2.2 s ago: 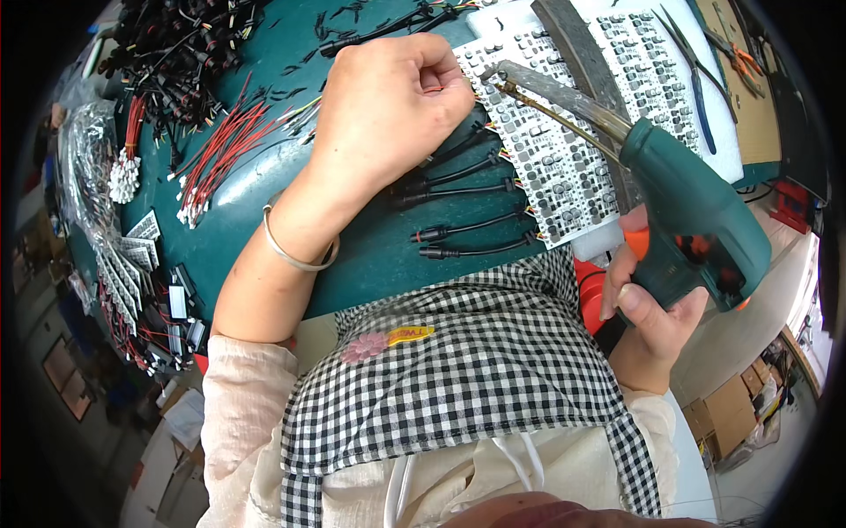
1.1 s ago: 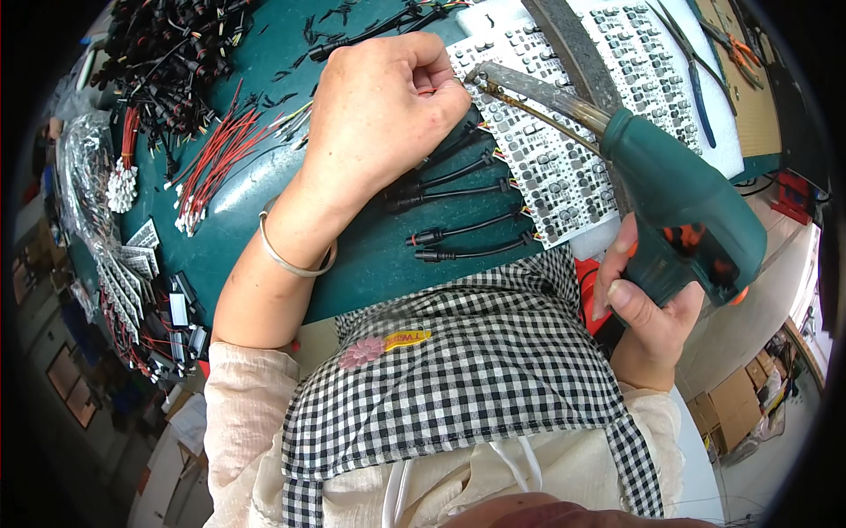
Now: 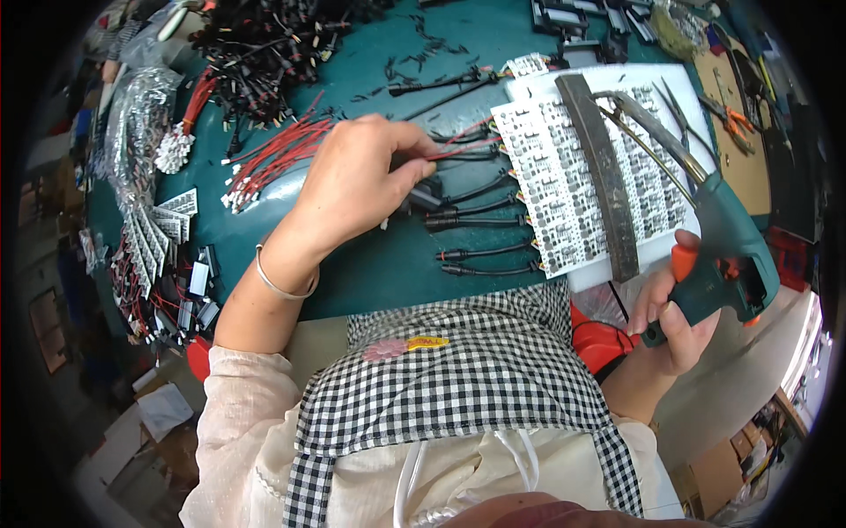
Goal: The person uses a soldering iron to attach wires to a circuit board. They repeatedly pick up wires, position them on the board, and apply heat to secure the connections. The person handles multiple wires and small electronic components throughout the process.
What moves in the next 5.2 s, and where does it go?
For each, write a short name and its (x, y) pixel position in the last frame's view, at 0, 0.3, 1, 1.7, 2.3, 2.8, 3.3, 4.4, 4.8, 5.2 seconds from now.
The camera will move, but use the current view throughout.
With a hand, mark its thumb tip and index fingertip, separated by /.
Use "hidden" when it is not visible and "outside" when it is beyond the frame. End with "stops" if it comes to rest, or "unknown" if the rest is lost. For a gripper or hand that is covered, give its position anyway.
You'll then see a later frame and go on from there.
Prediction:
green soldering gun with orange trigger: (724, 244) (754, 247) (749, 238) (694, 214) (737, 212) (744, 221) (739, 215) (739, 236) (742, 235) (734, 230)
small black plastic housing: hidden hidden hidden (585, 193) (625, 226) (629, 238) (607, 253) (644, 265) (641, 266) (637, 266)
red and black wire with white plug: hidden hidden hidden hidden hidden (268, 137) (327, 219) (597, 256) stops
left hand: (420, 165)/(423, 147) (486, 63)/(481, 46) (503, 36)/(499, 24) (575, 167)/(578, 175) (256, 173)/(255, 162) (239, 151)/(232, 149) (317, 227)/(305, 218) (570, 251)/(566, 250) (567, 260)/(563, 258) (556, 257)/(554, 253)
right hand: (672, 305)/(680, 226) (702, 300)/(713, 225) (692, 280)/(706, 212) (574, 235)/(642, 179) (629, 248)/(693, 183) (635, 259)/(696, 188) (618, 285)/(683, 182) (666, 297)/(700, 205) (664, 297)/(697, 203) (664, 297)/(690, 198)

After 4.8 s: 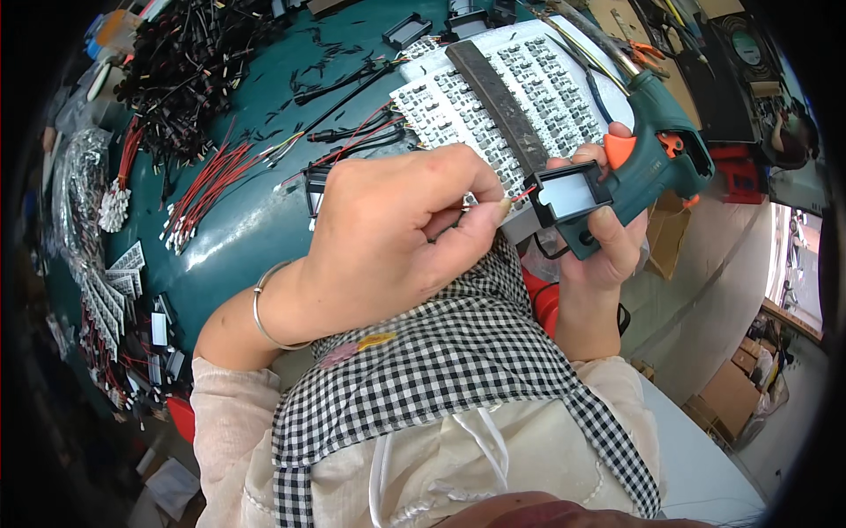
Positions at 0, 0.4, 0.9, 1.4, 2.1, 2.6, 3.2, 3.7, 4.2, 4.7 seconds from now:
green soldering gun with orange trigger: (664, 135) (654, 134) (662, 140) (668, 152) (657, 150) (646, 143) (626, 149) (628, 138) (612, 114) (642, 188)
small black plastic housing: (570, 195) (566, 196) (557, 191) (534, 201) (526, 199) (525, 198) (513, 212) (443, 218) (386, 226) (343, 232)
red and black wire with white plug: (518, 197) (514, 195) (508, 189) (508, 191) (506, 194) (522, 205) (517, 192) (512, 180) (502, 190) (395, 144)
left hand: (485, 202)/(479, 201) (474, 203)/(470, 198) (475, 199)/(465, 196) (497, 209)/(505, 163) (485, 191)/(495, 169) (487, 215)/(507, 194) (484, 211)/(485, 205) (484, 190)/(482, 187) (484, 193)/(475, 189) (403, 131)/(395, 130)
right hand: (600, 215)/(612, 124) (600, 215)/(603, 122) (586, 213)/(610, 121) (556, 227)/(607, 129) (543, 222)/(597, 129) (532, 222)/(585, 129) (516, 230)/(568, 134) (522, 203)/(565, 124) (519, 184)/(543, 119) (592, 248)/(600, 181)

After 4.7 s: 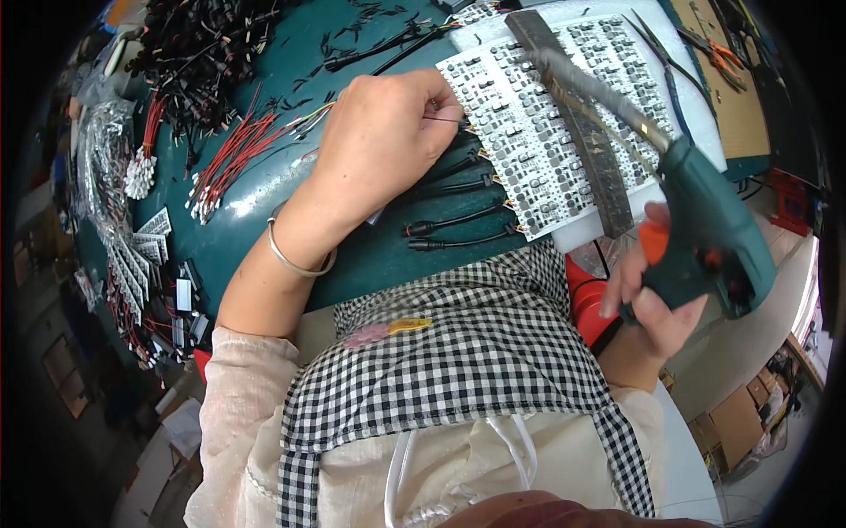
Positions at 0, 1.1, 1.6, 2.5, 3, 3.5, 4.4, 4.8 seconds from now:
green soldering gun with orange trigger: (711, 224) (668, 215) (665, 209) (697, 210) (711, 217) (695, 224) (673, 223) (669, 224)
small black plastic housing: (375, 215) (379, 217) (380, 221) (387, 180) (394, 149) hidden hidden hidden
red and black wire with white plug: (440, 120) (443, 111) (446, 113) (421, 73) (435, 94) (447, 113) (455, 116) (457, 117)
left hand: (451, 107)/(442, 104) (457, 110)/(446, 106) (454, 112)/(449, 110) (453, 93)/(448, 71) (453, 101)/(455, 101) (457, 116)/(445, 111) (451, 121)/(446, 118) (449, 122)/(445, 119)
right hand: (645, 283)/(667, 199) (607, 277)/(622, 219) (602, 275)/(621, 223) (641, 284)/(645, 208) (650, 293)/(654, 210) (633, 298)/(645, 218) (603, 294)/(621, 234) (599, 290)/(623, 235)

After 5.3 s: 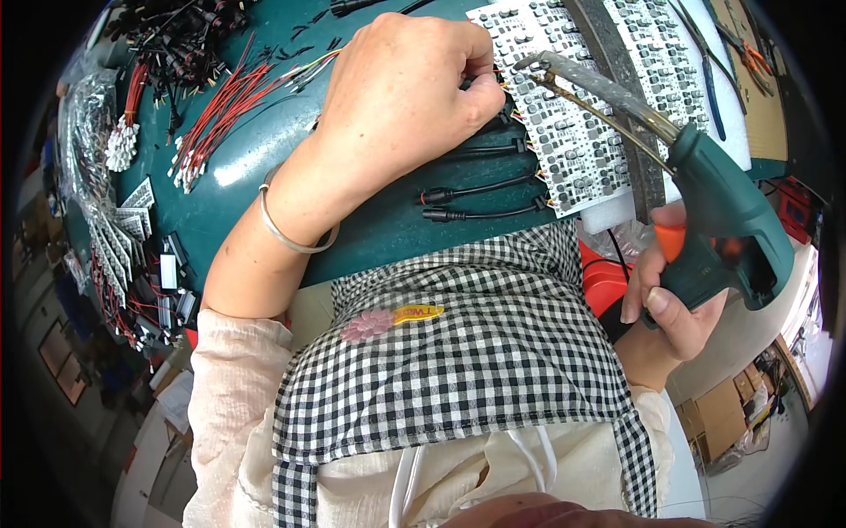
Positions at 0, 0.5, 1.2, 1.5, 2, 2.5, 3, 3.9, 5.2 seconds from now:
green soldering gun with orange trigger: (727, 211) (751, 221) (753, 225) (757, 231) (775, 229) (788, 223) (767, 190) (788, 170) (788, 196)
red and black wire with white plug: (476, 77) (483, 73) (480, 71) (432, 81) (398, 79) stops
small black plastic housing: hidden hidden hidden outside outside outside (629, 151) (654, 169) (639, 200)
red and black wire with white plug: hidden hidden hidden hidden hidden hidden hidden (271, 211) (565, 180)
left hand: (494, 74)/(481, 76) (495, 70)/(482, 73) (473, 68)/(473, 57) (359, 112)/(376, 79) outside (523, 5)/outside (501, 165)/(492, 119) (221, 218)/(208, 205) (520, 174)/(499, 177)
right hand: (656, 289)/(682, 198) (675, 291)/(690, 197) (690, 295)/(697, 193) (693, 300)/(700, 201) (711, 292)/(723, 191) (676, 236)/(739, 164) (611, 170)/(715, 125) (664, 208)/(730, 120) (656, 251)/(735, 137)

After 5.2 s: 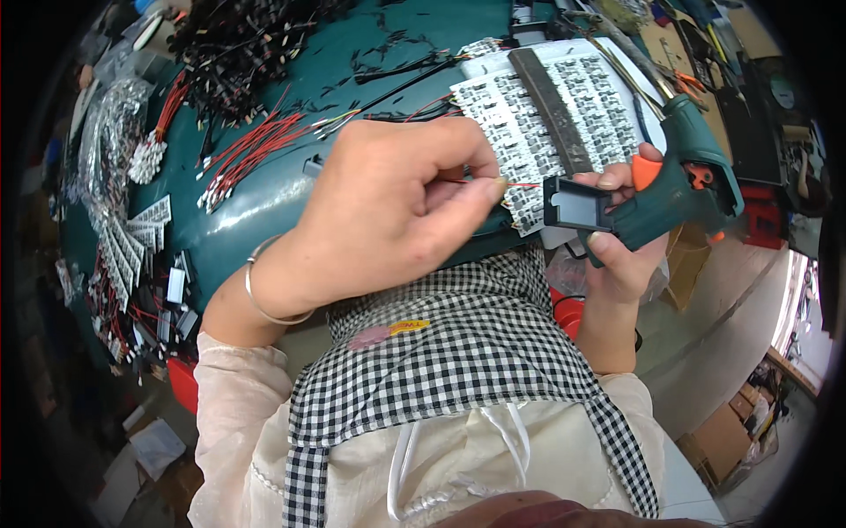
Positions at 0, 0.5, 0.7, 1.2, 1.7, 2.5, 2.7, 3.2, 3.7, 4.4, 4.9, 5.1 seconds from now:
green soldering gun with orange trigger: (691, 165) (691, 164) (689, 162) (687, 161) (691, 161) (654, 155) (621, 173) (651, 147) (630, 158) (660, 248) (656, 264) (647, 259)
small black plastic housing: (576, 206) (578, 208) (574, 208) (576, 218) (576, 215) (554, 208) (523, 218) hidden hidden hidden hidden hidden
red and black wire with white plug: (513, 185) (532, 189) (533, 194) (529, 190) (531, 191) (562, 214) (544, 172) (540, 194) (468, 152) (448, 134) (462, 157) (461, 157)
left hand: (485, 184)/(472, 187) (507, 187)/(498, 186) (505, 192)/(495, 191) (505, 188)/(491, 189) (510, 192)/(495, 191) (539, 209)/(542, 208) (530, 194)/(539, 178) (524, 207)/(518, 203) (475, 156)/(469, 155) (462, 132)/(450, 132) (467, 154)/(462, 156) (466, 154)/(460, 157)
right hand: (592, 236)/(645, 143) (596, 237)/(641, 148) (592, 236)/(639, 147) (601, 240)/(633, 145) (599, 241)/(637, 143) (550, 232)/(605, 139) (530, 239)/(579, 155) (555, 201)/(597, 137) (553, 219)/(582, 154) (620, 303)/(618, 238) (615, 315)/(610, 255) (606, 315)/(603, 258)

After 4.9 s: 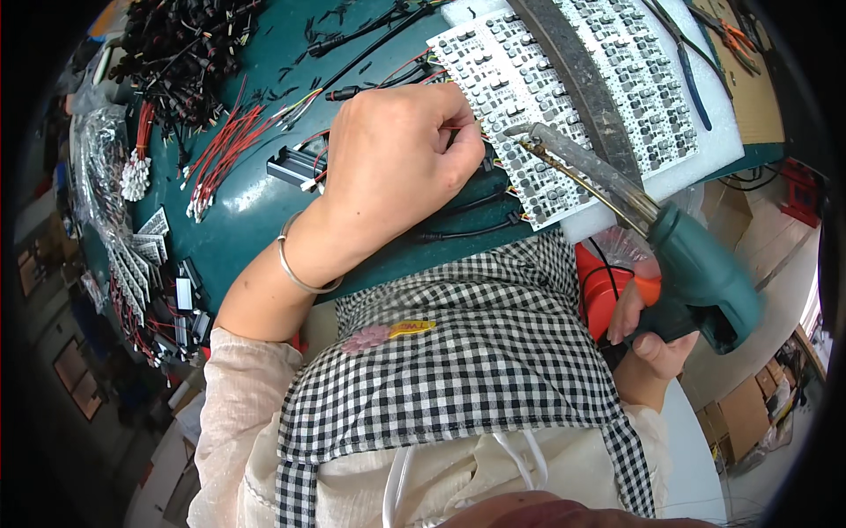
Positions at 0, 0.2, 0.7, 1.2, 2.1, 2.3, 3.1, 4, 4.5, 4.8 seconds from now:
green soldering gun with orange trigger: (701, 275) (690, 267) (681, 254) (683, 265) (703, 245) (697, 244) (689, 237) (741, 230) (747, 232) (749, 230)
red and black wire with white plug: (455, 128) (453, 129) (456, 130) (458, 129) (448, 124) (451, 123) (452, 127) (453, 129) (463, 129) (415, 143)
left hand: (462, 123)/(455, 127) (460, 124)/(453, 128) (461, 124)/(454, 128) (460, 124)/(456, 129) (459, 120)/(451, 118) (461, 119)/(455, 117) (458, 121)/(455, 120) (456, 122)/(454, 119) (429, 143)/(430, 131) (353, 172)/(352, 158)
right hand: (641, 339)/(646, 249) (631, 337)/(638, 251) (614, 322)/(634, 250) (614, 315)/(646, 250) (635, 305)/(657, 231) (622, 317)/(654, 237) (625, 299)/(648, 242) (682, 310)/(680, 205) (689, 314)/(685, 206) (689, 310)/(693, 202)

